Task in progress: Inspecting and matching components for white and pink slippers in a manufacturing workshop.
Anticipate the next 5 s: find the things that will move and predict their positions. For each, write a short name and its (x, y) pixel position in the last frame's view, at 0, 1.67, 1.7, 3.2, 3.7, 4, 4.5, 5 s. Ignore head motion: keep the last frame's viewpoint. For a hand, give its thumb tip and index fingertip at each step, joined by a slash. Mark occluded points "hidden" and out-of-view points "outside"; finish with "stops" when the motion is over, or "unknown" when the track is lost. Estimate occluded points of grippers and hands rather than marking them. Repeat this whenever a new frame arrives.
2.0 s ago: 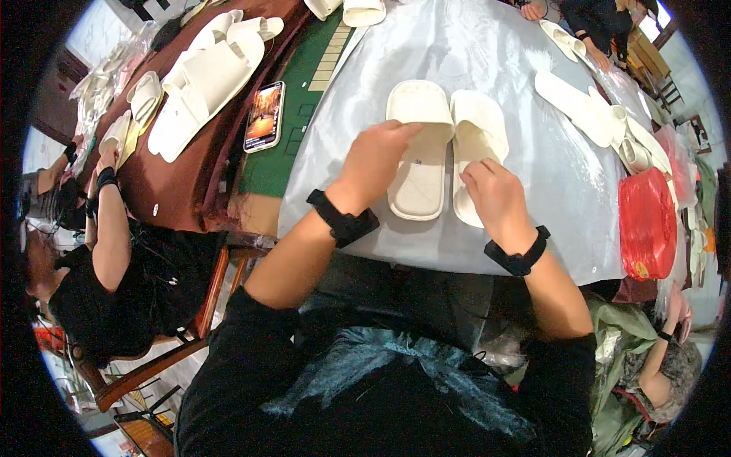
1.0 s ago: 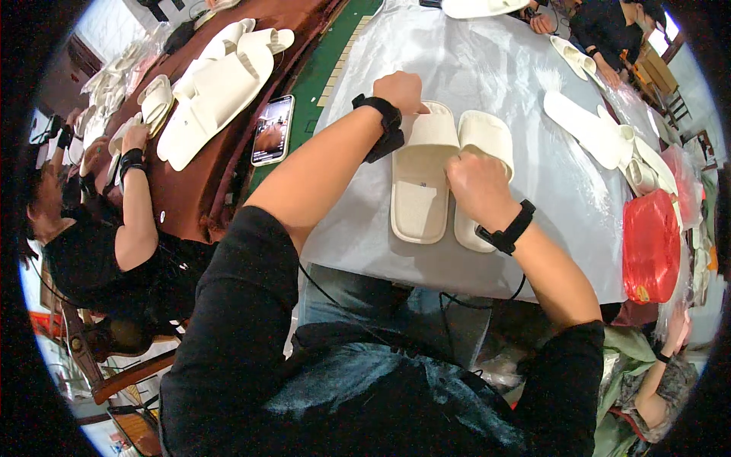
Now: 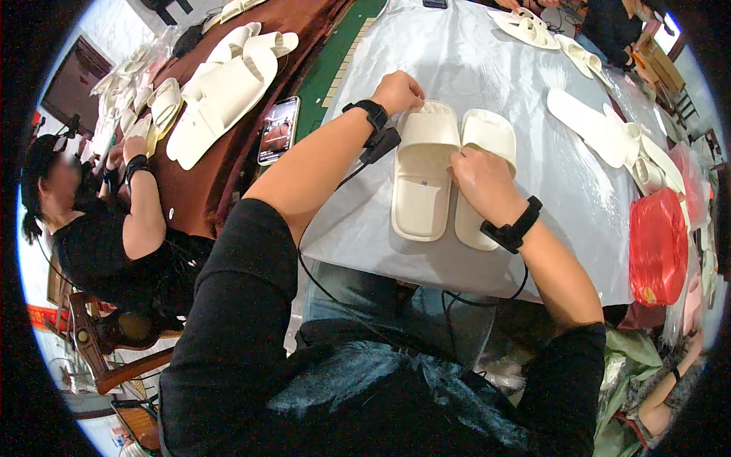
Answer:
white slide slipper (left foot): (423, 171) (426, 185) (425, 185) (408, 196) stops
white slide slipper (right foot): (487, 157) (483, 201) (481, 200) (466, 178) stops
left hand: (420, 106)/(419, 100) (483, 117)/(480, 116) (485, 118)/(481, 116) (457, 95)/(461, 102) (455, 96)/(456, 98) (459, 100)/(454, 101) (462, 104)/(455, 105) (464, 108)/(458, 107)
right hand: (461, 169)/(464, 169) (458, 173)/(464, 168) (460, 173)/(466, 168) (487, 113)/(484, 105) (480, 112)/(483, 111) (476, 117)/(477, 114) stops

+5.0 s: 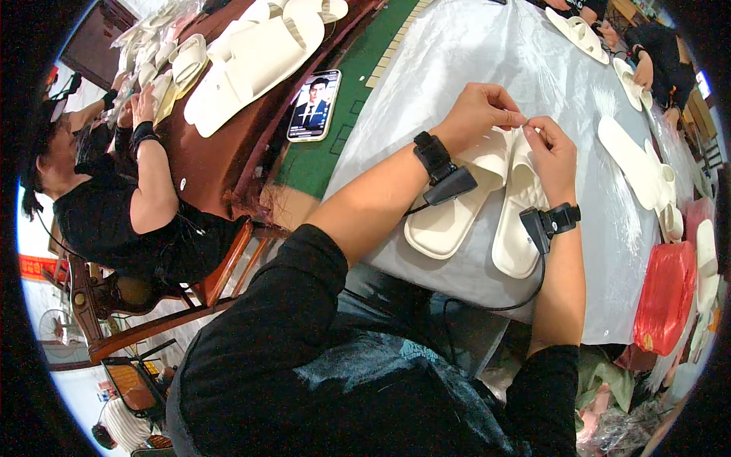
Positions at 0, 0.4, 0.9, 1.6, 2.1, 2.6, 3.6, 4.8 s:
white slide slipper (left foot): (457, 208) (457, 208) (457, 208) (457, 208) (457, 208) (457, 208) (457, 208) (552, 203)
white slide slipper (right foot): (520, 202) (520, 202) (520, 202) (520, 202) (520, 202) (520, 202) (520, 202) (586, 198)
left hand: (523, 119)/(516, 117) (520, 116)/(513, 112) (521, 118)/(514, 115) (523, 126)/(515, 122) (524, 129)/(517, 124) (523, 119)/(521, 120) (518, 109)/(513, 110) (457, 211)/(455, 203)
right hand: (528, 129)/(527, 129) (528, 130)/(527, 130) (527, 129)/(526, 129) (526, 132)/(525, 130) (527, 132)/(526, 130) (529, 128)/(528, 127) (553, 145)/(554, 126) (568, 205)/(583, 195)

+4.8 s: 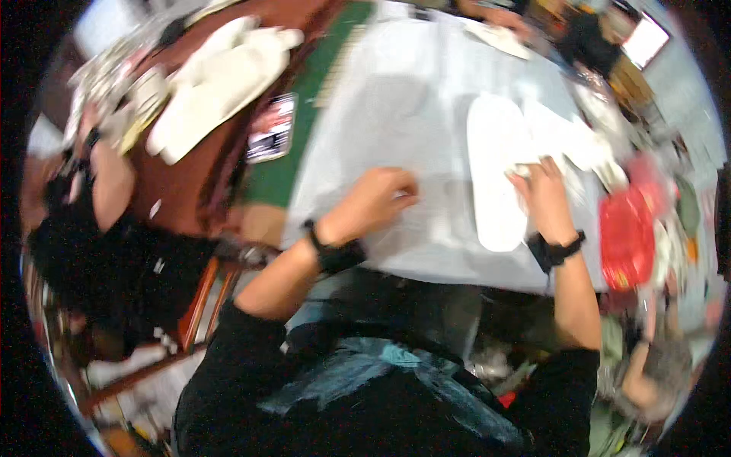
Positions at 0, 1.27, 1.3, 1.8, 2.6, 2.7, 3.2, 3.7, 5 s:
white slide slipper (left foot): (496, 171) hidden hidden (635, 222) stops
white slide slipper (right foot): (523, 160) hidden hidden (645, 260) stops
white slide slipper (left foot): (222, 89) (222, 89) (222, 89) (224, 46) (353, 94) (423, 137) (433, 196) (432, 184) (403, 178)
white slide slipper (right foot): hidden hidden hidden (217, 71) (354, 103) (447, 119) (480, 199) (487, 204) (456, 169)
left hand: (416, 200)/(412, 194) (228, 89)/(217, 75) (227, 83)/(213, 68) (210, 50)/(206, 36) (480, 95)/(500, 54) (496, 154)/(511, 120) (436, 175)/(443, 151) (425, 165)/(440, 134) (453, 169)/(460, 132)
right hand: (511, 176)/(522, 166) (612, 193)/(615, 184) (605, 188)/(608, 179) (566, 191)/(571, 175) (510, 195)/(532, 138) (513, 194)/(531, 144) (504, 207)/(523, 170) (512, 199)/(518, 160) (543, 179)/(546, 178)

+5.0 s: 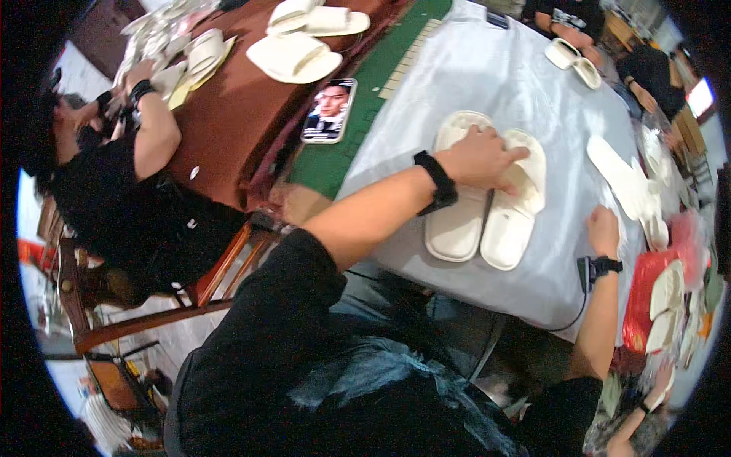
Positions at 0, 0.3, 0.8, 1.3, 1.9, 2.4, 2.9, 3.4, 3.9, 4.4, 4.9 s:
left hand: (508, 192)/(523, 155) (509, 191)/(524, 155) (544, 197)/(561, 165) (588, 233)/(588, 232) (590, 235)/(589, 233) (575, 232)/(574, 231) (583, 229)/(580, 227) (586, 232)/(584, 231) (612, 236)/(604, 236) (590, 238)/(587, 246) (560, 311)/(555, 313)
right hand: (592, 220)/(596, 219) (601, 224)/(604, 219) (627, 228)/(628, 228) (604, 238)/(603, 237) (600, 237)/(603, 240) (599, 249)/(602, 244) (609, 256)/(611, 254) (614, 252)/(616, 251) (618, 253)/(623, 247) (604, 246)/(607, 216) (598, 233)/(599, 213)

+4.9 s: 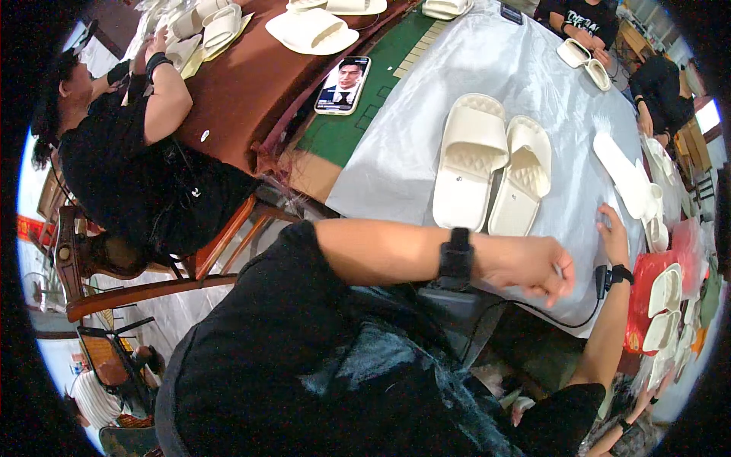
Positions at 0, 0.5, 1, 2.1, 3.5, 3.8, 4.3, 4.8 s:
thin clear plastic tie: (560, 272) (484, 267) (456, 237) hidden hidden hidden hidden hidden
left hand: (564, 294)/(559, 296) (483, 274)/(479, 275) (435, 235)/(439, 234) (446, 171)/(453, 158) (473, 101)/(459, 98) (501, 93)/(499, 94) (536, 128)/(540, 130) (536, 105)/(533, 104)
right hand: (601, 228)/(602, 209) (563, 243)/(566, 213) (529, 276)/(532, 274) (547, 253)/(550, 259) (510, 176)/(515, 178) (510, 176)/(516, 176) (511, 177)/(512, 174) (537, 168)/(539, 156)

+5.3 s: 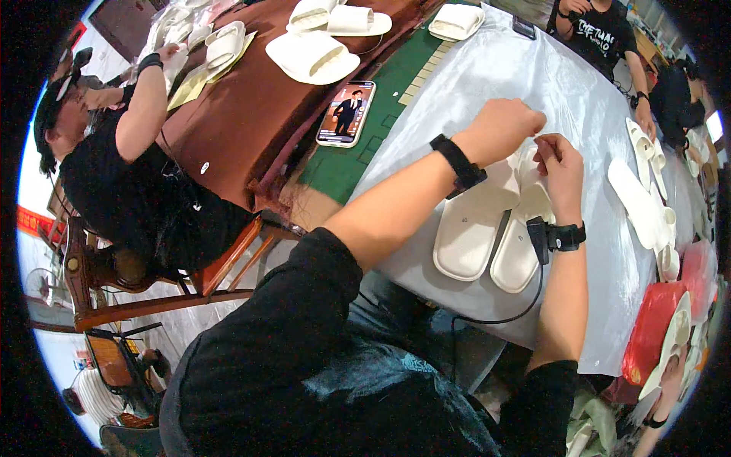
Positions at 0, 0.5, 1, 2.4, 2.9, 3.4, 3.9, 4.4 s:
thin clear plastic tie: (537, 137) (526, 144) stops
left hand: (528, 131)/(528, 127) (519, 133)/(516, 130) (525, 147)/(520, 141) (521, 150)/(521, 145) (523, 148)/(524, 147) stops

